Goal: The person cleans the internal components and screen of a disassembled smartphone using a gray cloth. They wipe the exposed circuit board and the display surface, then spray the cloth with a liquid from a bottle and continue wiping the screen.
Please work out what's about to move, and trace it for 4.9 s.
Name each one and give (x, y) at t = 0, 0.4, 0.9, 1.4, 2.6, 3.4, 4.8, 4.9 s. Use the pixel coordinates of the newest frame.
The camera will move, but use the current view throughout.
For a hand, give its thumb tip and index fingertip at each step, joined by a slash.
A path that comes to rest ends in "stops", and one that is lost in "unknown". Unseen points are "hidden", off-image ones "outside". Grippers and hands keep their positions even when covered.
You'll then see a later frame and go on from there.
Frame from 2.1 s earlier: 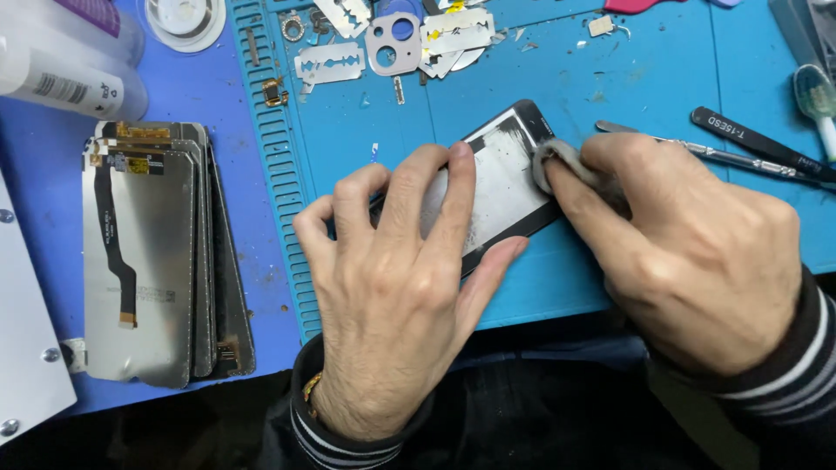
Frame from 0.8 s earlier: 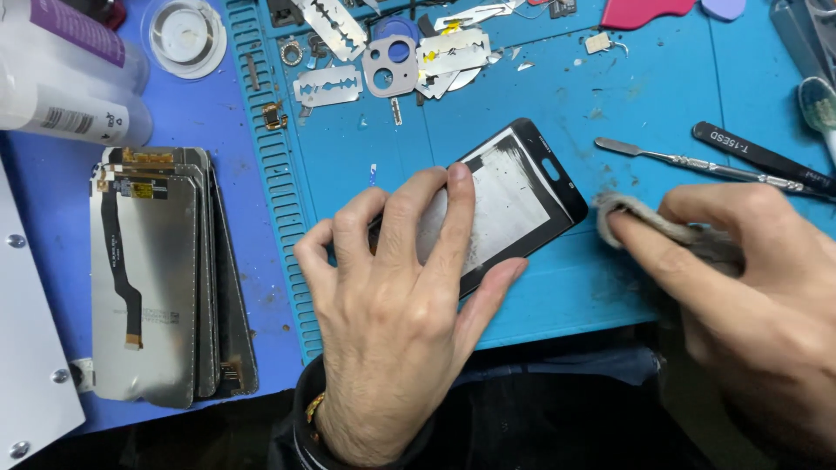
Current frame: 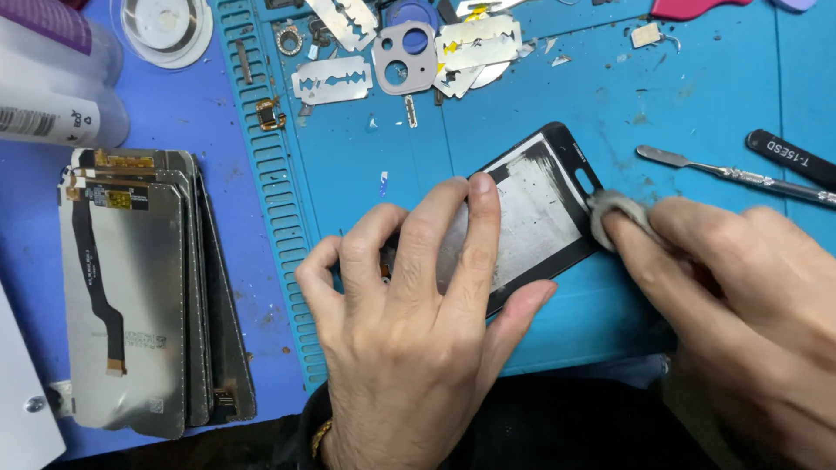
Samsung phone display panel: (490, 222) (494, 233) (494, 237) (496, 235) (506, 233) (504, 230) (482, 237) (470, 230)
gray cloth: (624, 219) (638, 240) (635, 241) (614, 212) (635, 237) (635, 204) (577, 164) (598, 186)
left hand: (559, 269)/(485, 186) (558, 277)/(480, 190) (562, 277)/(483, 197) (562, 279)/(492, 196) (568, 275)/(494, 192) (557, 282)/(502, 196) (542, 266)/(474, 189) (537, 260)/(478, 186)
right hand: (714, 296)/(616, 211) (702, 313)/(628, 234) (692, 298)/(625, 225) (670, 288)/(613, 199) (684, 297)/(633, 219) (682, 265)/(618, 182) (654, 230)/(559, 162) (661, 248)/(580, 191)

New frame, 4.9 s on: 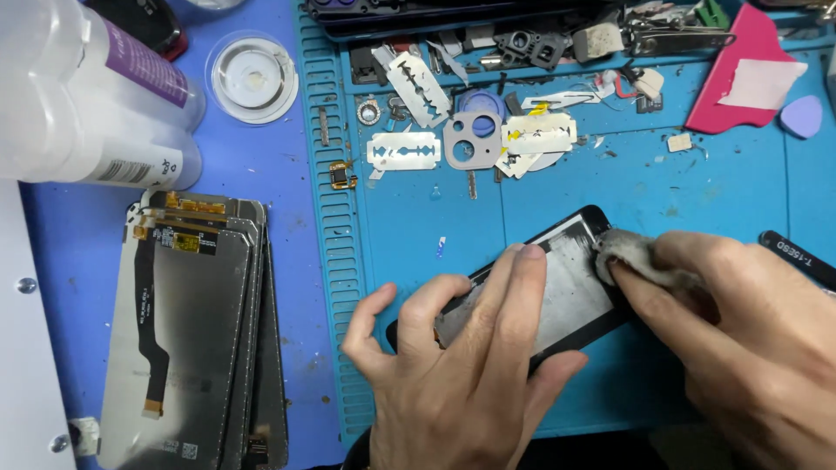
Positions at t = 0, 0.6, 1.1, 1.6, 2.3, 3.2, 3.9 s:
Samsung phone display panel: (520, 299) (527, 302) (538, 309) (537, 311) (536, 319) (563, 330) (532, 333)
gray cloth: (637, 258) (684, 287) (692, 285) (685, 282) (654, 252) (747, 314) (649, 305)
left hand: (588, 336)/(530, 256) (592, 339)/(537, 260) (581, 369)/(578, 276) (581, 372)/(582, 297) (581, 378)/(577, 305) (585, 406)/(500, 275) (520, 385)/(472, 306)
right hand: (699, 325)/(621, 263) (728, 303)/(653, 291) (730, 324)/(659, 284) (736, 335)/(671, 275) (698, 313)/(629, 246) (746, 350)/(748, 313) (683, 351)/(643, 307)

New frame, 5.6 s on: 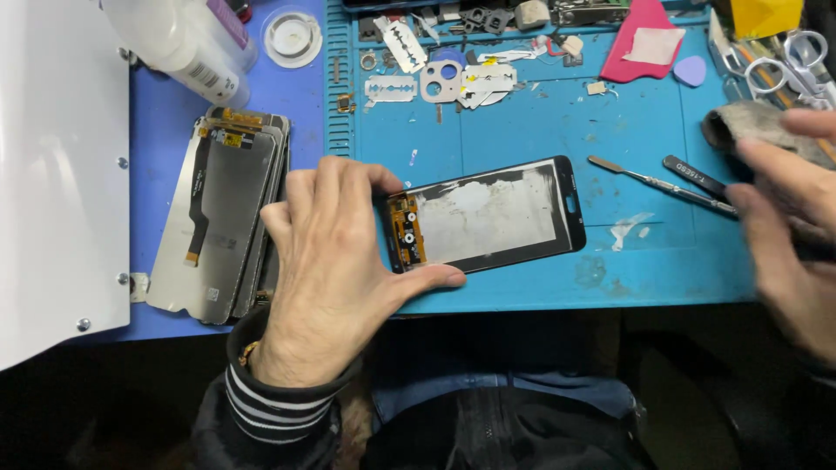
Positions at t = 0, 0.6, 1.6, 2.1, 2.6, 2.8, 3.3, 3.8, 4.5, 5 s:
Samsung phone display panel: (486, 218) (495, 235) (568, 235) (575, 239) (552, 222) (540, 215) (539, 205) (524, 219) (536, 233) (539, 226)
gray cloth: (764, 134) (709, 139) (709, 139) (709, 139) (709, 139) (709, 139) (709, 139) (709, 139) hidden hidden
left hand: (466, 284)/(390, 191) (407, 266)/(386, 215) (420, 271)/(431, 331) (375, 236)/(397, 239) (414, 236)/(436, 231) (428, 240)/(442, 245) (456, 215)/(463, 206) (447, 241)/(450, 261) (451, 294)/(459, 279) (469, 317)/(462, 284)
right hand: (731, 194)/(740, 142) (589, 215)/(604, 206) (704, 289)/(681, 229) (689, 266)/(659, 227) (649, 332)/(627, 234) (606, 311)/(582, 196) (629, 235)/(591, 190) (579, 274)/(560, 215) (592, 292)/(572, 238) unknown

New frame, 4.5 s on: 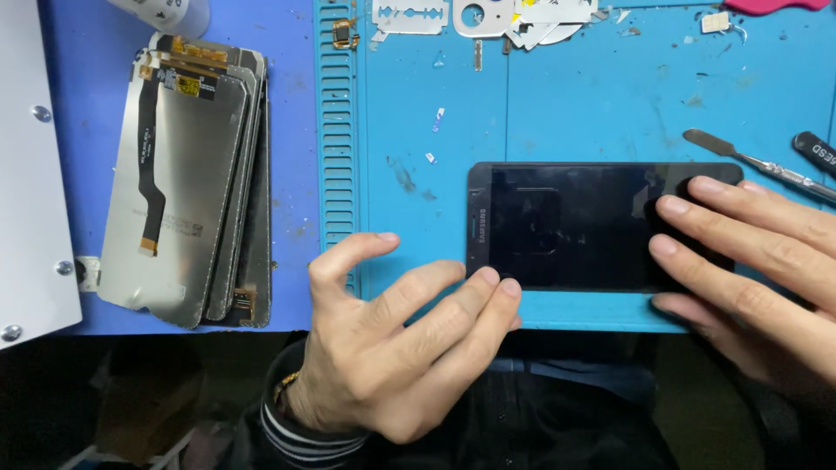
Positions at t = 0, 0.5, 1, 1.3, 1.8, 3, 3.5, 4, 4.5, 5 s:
Samsung phone display panel: (605, 227) (630, 233) (675, 270) stops
gray cloth: hidden hidden hidden outside (529, 464) outside (174, 298) (262, 304) (244, 324) (225, 428)
clear spray bottle: hidden hidden hidden outside outside hidden (629, 459) (527, 435) (594, 298) hidden
left hand: (504, 320)/(513, 296) (529, 354)/(518, 306) outside/(599, 420) outside outside outside outside outside outside unknown

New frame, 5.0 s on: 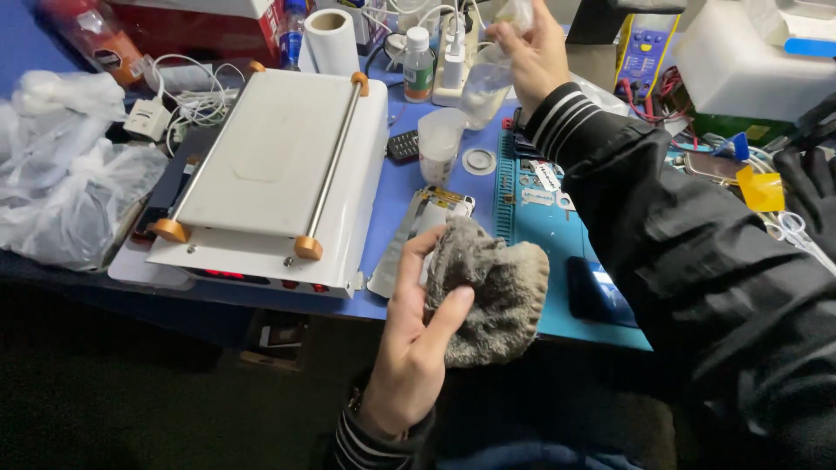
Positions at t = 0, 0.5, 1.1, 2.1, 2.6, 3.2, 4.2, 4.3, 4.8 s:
Samsung phone display panel: (604, 294) (604, 294) (604, 294) (604, 294) (604, 294) (648, 317) (649, 322) (651, 322) (655, 326)
gray cloth: (486, 294) (543, 352) (657, 416) (793, 461) (808, 401) (706, 343) (718, 337) (717, 362) (704, 359)
clear spray bottle: (490, 76) (496, 127) (496, 127) hidden hidden hidden hidden hidden hidden
left hand: (464, 288)/(454, 230) (531, 328)/(540, 298) (681, 423)/(661, 380) (725, 424)/(734, 419) (717, 398)/(728, 399) (663, 356)/(676, 348) (667, 356)/(675, 352) stops
right hand: (497, 25)/(498, 7) (531, 247)/(482, 207) (671, 460)/(686, 458) outside (795, 435)/(773, 400) (713, 359)/(708, 359) (730, 357)/(720, 361) (734, 378)/(717, 372) (723, 380)/(708, 372)

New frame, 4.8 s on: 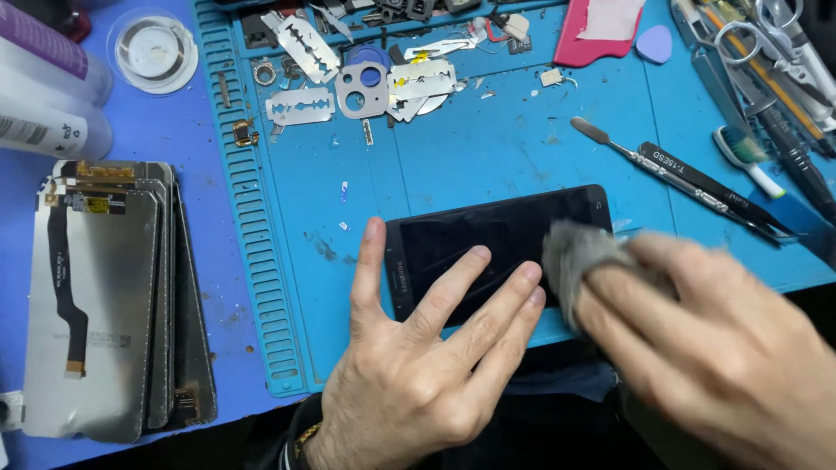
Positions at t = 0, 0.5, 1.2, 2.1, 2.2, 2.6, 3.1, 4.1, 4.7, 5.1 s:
Samsung phone display panel: (500, 255) (495, 257) (493, 255) (481, 260) (487, 257) (487, 261) (475, 260) (481, 266) (478, 257) (476, 262)
gray cloth: (585, 264) (603, 235) (617, 246) (577, 200) (575, 254) (589, 248) (550, 299) (502, 286) (520, 296) (516, 229)
left hand: (523, 317)/(540, 296) (522, 314)/(536, 299) (537, 328)/(536, 297) (494, 345)/(470, 272) (460, 330)/(412, 231) (468, 322)/(390, 204) (468, 326)/(373, 209) (462, 330)/(378, 212) (467, 332)/(384, 213) (477, 348)/(374, 198)
right hand: (607, 312)/(589, 281) (624, 276)/(609, 267) (628, 281)/(615, 271) (590, 257)/(575, 234) (589, 292)/(575, 271) (599, 263)/(586, 258) (580, 324)/(558, 297) (541, 319)/(522, 301) (550, 318)/(523, 292) (538, 291)/(521, 264)

